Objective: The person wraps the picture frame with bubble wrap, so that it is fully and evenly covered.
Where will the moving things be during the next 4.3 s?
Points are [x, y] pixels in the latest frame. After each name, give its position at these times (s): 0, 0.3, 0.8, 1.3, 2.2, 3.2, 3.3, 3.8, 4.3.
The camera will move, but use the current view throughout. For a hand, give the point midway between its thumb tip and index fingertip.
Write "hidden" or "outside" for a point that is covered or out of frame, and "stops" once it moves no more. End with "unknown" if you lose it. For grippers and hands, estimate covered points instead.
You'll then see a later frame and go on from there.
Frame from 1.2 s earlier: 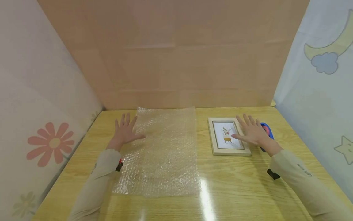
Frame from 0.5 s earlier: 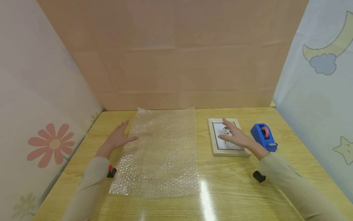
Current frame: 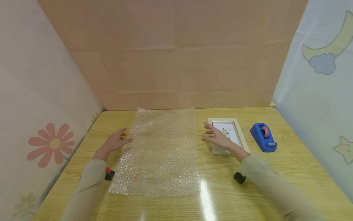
left hand: [130, 134] [130, 135] [130, 141] [134, 136] [124, 152] [121, 151] [121, 150] [119, 145] [125, 140]
right hand: [206, 131] [199, 133] [197, 136] [200, 138] [204, 127] [206, 130] [205, 131] [206, 134] [207, 134]

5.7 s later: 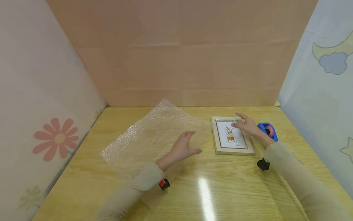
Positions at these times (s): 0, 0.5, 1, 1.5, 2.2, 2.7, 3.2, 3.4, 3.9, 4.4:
wooden picture frame: [232, 135] [231, 135] [232, 138] [232, 144] [232, 145] [234, 145] [235, 143] [235, 139] [217, 130] [195, 134]
left hand: [200, 142] [222, 146] [223, 154] [222, 161] [223, 162] [223, 160] [224, 157] [224, 152] [205, 143] [182, 144]
right hand: [238, 119] [243, 119] [244, 123] [245, 128] [246, 130] [251, 129] [254, 126] [254, 123] [237, 125] [217, 135]

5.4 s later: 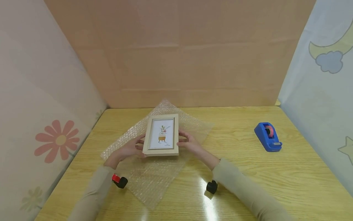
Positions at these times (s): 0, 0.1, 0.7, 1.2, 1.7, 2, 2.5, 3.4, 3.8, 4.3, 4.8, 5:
clear bubble wrap sheet: [158, 145] [158, 145] [158, 145] [158, 145] [158, 145] [158, 145] [158, 146] [163, 146] [169, 144] stops
wooden picture frame: [162, 134] [160, 135] [156, 137] [157, 138] [157, 138] [158, 138] [158, 139] [163, 138] [169, 138] stops
left hand: [148, 146] [145, 147] [143, 148] [142, 150] [142, 150] [142, 151] [143, 150] [148, 150] [154, 149] stops
right hand: [179, 138] [177, 139] [173, 142] [172, 147] [173, 150] [174, 151] [175, 150] [181, 149] [188, 149] [183, 162] [183, 182] [182, 182]

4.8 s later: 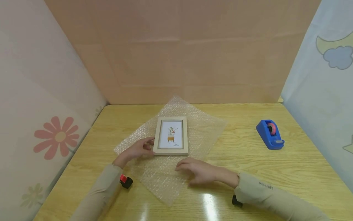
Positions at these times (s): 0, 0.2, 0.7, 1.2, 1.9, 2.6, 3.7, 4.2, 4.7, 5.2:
wooden picture frame: [172, 135] [172, 135] [172, 135] [172, 137] [173, 137] [173, 137] [174, 138] [175, 141] stops
left hand: [157, 147] [157, 146] [156, 147] [157, 149] [153, 135] [159, 135] [163, 140] [164, 143] stops
right hand: [184, 180] [183, 181] [182, 173] [186, 176] [186, 148] [188, 139] [190, 139] [193, 143] [197, 121] [199, 115]

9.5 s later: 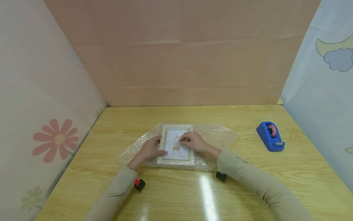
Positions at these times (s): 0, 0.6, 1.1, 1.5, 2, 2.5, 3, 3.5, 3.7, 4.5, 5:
left hand: [166, 145] [166, 145] [166, 145] [166, 145] [162, 143] [132, 143] [126, 153] [125, 151] [128, 148] [164, 141] [179, 146]
right hand: [182, 144] [183, 147] [187, 147] stops

